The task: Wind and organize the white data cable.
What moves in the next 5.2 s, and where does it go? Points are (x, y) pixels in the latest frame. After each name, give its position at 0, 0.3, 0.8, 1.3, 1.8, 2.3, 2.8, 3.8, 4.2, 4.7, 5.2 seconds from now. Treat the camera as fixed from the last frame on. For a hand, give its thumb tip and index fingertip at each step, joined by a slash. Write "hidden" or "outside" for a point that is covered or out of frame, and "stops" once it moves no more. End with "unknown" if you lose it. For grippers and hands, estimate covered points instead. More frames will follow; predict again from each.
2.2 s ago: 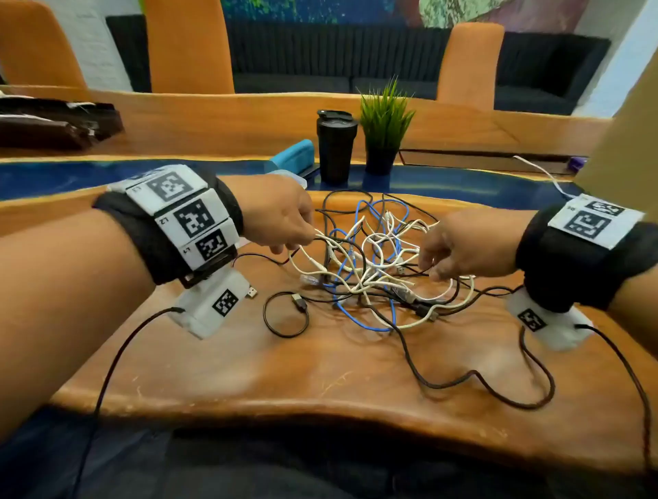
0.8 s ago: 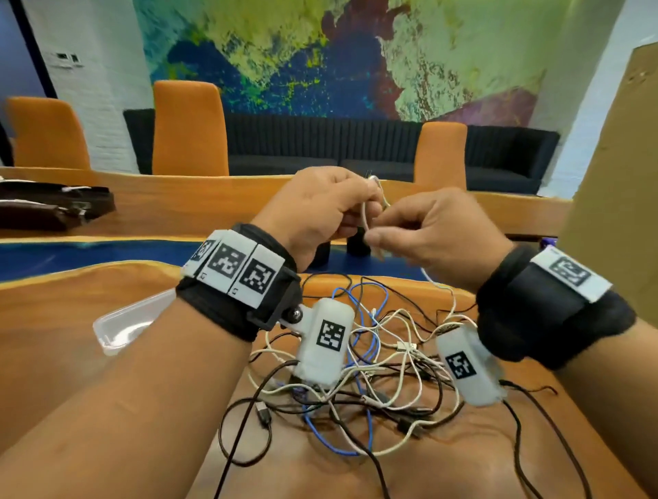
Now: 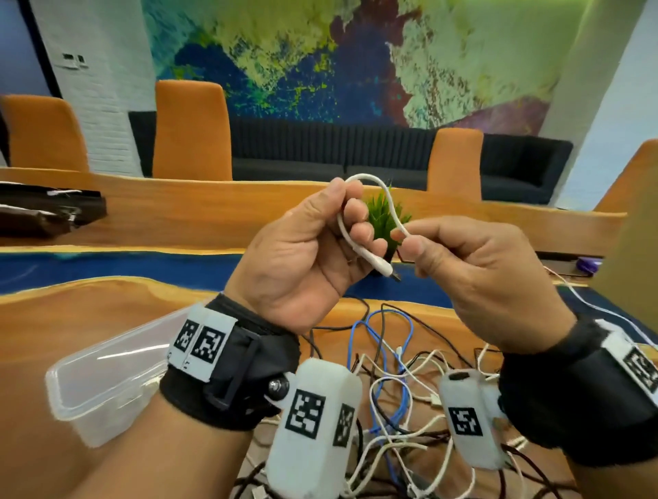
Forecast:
white data cable: (370, 206) (401, 239) (436, 272) (394, 205) (395, 212) (431, 261) (402, 229) (407, 242) (405, 256) (377, 233) (405, 248)
left hand: (339, 183)/(362, 188) (392, 213)/(412, 216) (395, 278)/(451, 254) (368, 209)/(394, 219) (369, 224)/(393, 219) (424, 263)/(446, 276) (416, 236)/(427, 243) (402, 255)/(406, 270) (394, 259)/(408, 281) (351, 210)/(368, 217) (401, 253)/(421, 266)
right hand: (408, 241)/(392, 239) (421, 288)/(430, 302) (462, 262)/(471, 274) (471, 234)/(473, 241) (441, 257)/(443, 275) (452, 243)/(458, 247) (419, 278)/(416, 290) (422, 271)/(421, 284) (448, 236)/(440, 237) (404, 291)/(396, 300) (426, 265)/(429, 282)

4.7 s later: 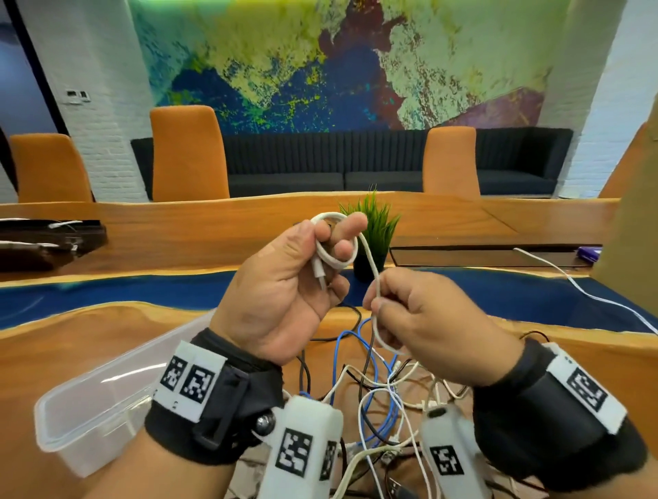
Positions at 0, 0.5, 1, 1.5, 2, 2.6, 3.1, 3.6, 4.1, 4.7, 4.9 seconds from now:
white data cable: (341, 245) (365, 258) (339, 236) (374, 281) (378, 288) (391, 280) (366, 288) (361, 273) (374, 280) (360, 263) (324, 248)
left hand: (311, 225)/(326, 231) (363, 263)/(384, 275) (322, 218)/(344, 237) (365, 270)/(366, 301) (358, 240)/(373, 268) (385, 284)/(380, 261) (354, 278)/(362, 273) (344, 267)/(350, 258) (358, 276)/(364, 263) (343, 252)/(354, 237) (309, 240)/(316, 225)
right hand: (377, 300)/(368, 310) (383, 275)/(389, 291) (373, 286)/(363, 295) (384, 269)/(393, 277) (383, 266)/(358, 266) (398, 255)/(384, 266) (383, 281)/(371, 269) (417, 267)/(405, 274) (395, 265)/(375, 263) (363, 303)/(360, 282) (420, 265)/(416, 269)

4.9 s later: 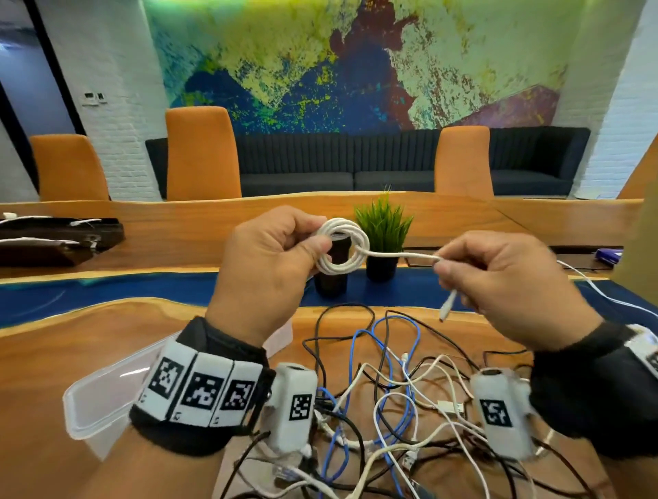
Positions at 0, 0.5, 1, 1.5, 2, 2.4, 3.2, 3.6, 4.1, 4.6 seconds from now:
white data cable: (342, 247) (391, 255) (397, 261) (349, 231) (407, 274) (383, 273) (387, 271) (388, 280) (394, 280) (394, 263)
left hand: (328, 239)/(336, 223) (373, 254)/(375, 242) (384, 253)/(383, 238) (328, 221)/(333, 209) (392, 252)/(401, 256) (373, 253)/(377, 256) (387, 265)/(399, 264) (383, 275)/(381, 287) (383, 254)/(391, 277) (371, 249)/(395, 240)
right hand: (438, 264)/(434, 268) (425, 259)/(415, 258) (413, 275)/(383, 270) (372, 315)/(369, 309) (389, 275)/(397, 287) (392, 295)/(387, 270) (397, 275)/(393, 252) (403, 278)/(394, 260) (403, 283)/(392, 261) (405, 268)/(401, 252)

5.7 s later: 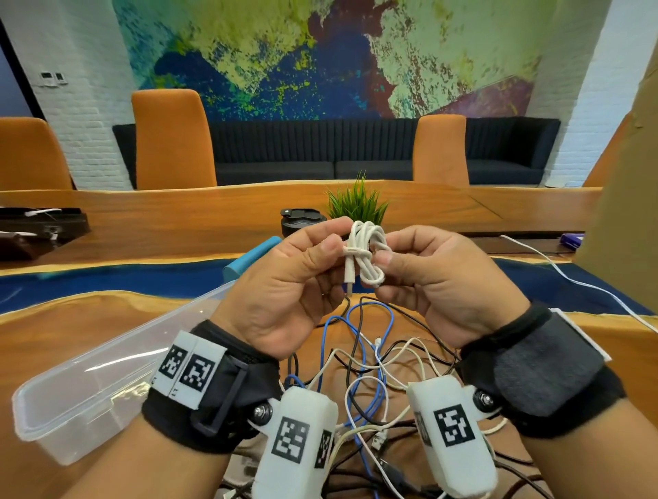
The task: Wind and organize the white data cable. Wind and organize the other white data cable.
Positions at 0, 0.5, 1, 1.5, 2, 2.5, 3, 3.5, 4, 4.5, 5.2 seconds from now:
white data cable: (365, 253) (358, 261) (403, 235) (477, 316) (475, 344) (475, 344) (475, 344) (475, 344) (475, 344) hidden hidden
white data cable: (374, 379) (374, 379) (374, 379) (374, 379) (374, 379) (308, 365) (389, 210) (408, 189) (366, 228) (321, 187) (363, 199)
left hand: (338, 242)/(353, 226) (345, 237)/(374, 249) unknown
right hand: (376, 257)/(370, 248) (369, 269)/(371, 260) (417, 244)/(422, 239) (495, 320)/(495, 320) (439, 300)/(438, 303) (334, 339)/(326, 343) (439, 190)/(441, 205) (494, 173)/(484, 193) (391, 243)/(380, 227) (369, 261)/(351, 273) (374, 265)/(371, 277)

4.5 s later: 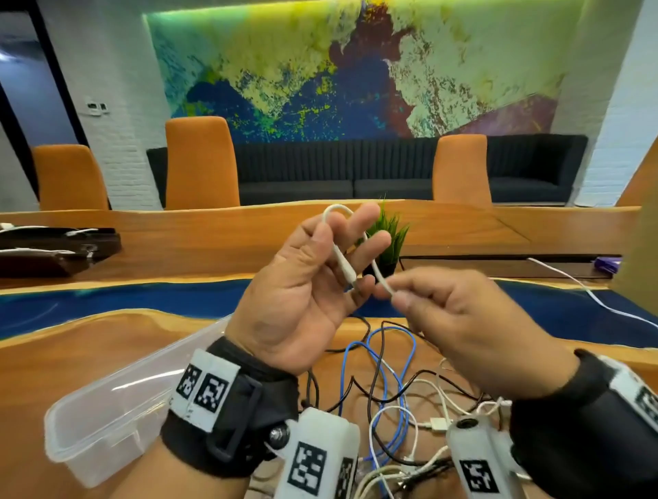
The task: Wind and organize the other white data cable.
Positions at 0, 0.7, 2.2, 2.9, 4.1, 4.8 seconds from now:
white data cable: (352, 239) (383, 254) (383, 258) (361, 244) (402, 280) (396, 275)
left hand: (330, 229)/(347, 226) (378, 262)/(396, 269) (381, 268)/(396, 282) (354, 252)/(375, 271) (374, 257)/(380, 264) (372, 270)/(377, 259)
right hand: (392, 292)/(374, 304) (398, 296)/(394, 307) (387, 334)/(397, 337) (374, 328)/(382, 341) (401, 262)/(381, 268) (402, 265)/(390, 256)

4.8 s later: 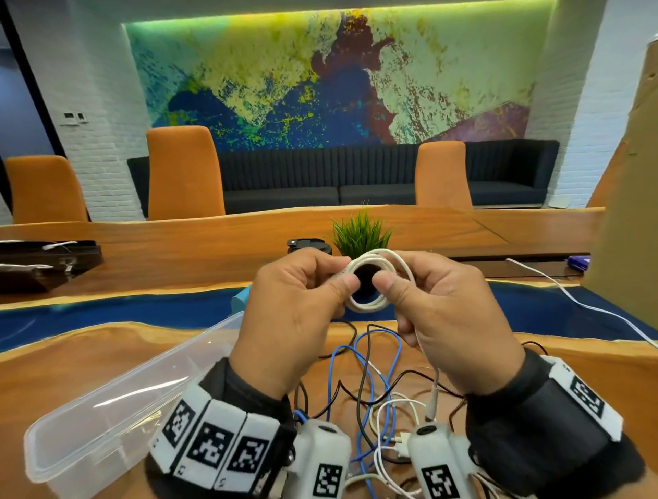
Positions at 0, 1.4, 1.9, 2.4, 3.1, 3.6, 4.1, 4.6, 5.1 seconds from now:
white data cable: (372, 280) (368, 283) (299, 243) (367, 267) (369, 274) (323, 244) (378, 291) (361, 293) (369, 300)
left hand: (354, 276)/(358, 265) (348, 273)/(350, 258) (283, 239)/(282, 224) (337, 267)/(345, 253) (344, 265)/(352, 252) (297, 244)/(303, 235) (361, 273)/(371, 280) (352, 274)/(341, 249) (366, 288)/(371, 275)
right hand: (382, 270)/(370, 261) (386, 274)/(344, 303) (412, 279)/(397, 279) (426, 256)/(415, 254) (391, 303)/(361, 286) (369, 329)/(369, 337) (382, 287)/(381, 294) (366, 303)/(365, 289) (381, 295)/(379, 303)

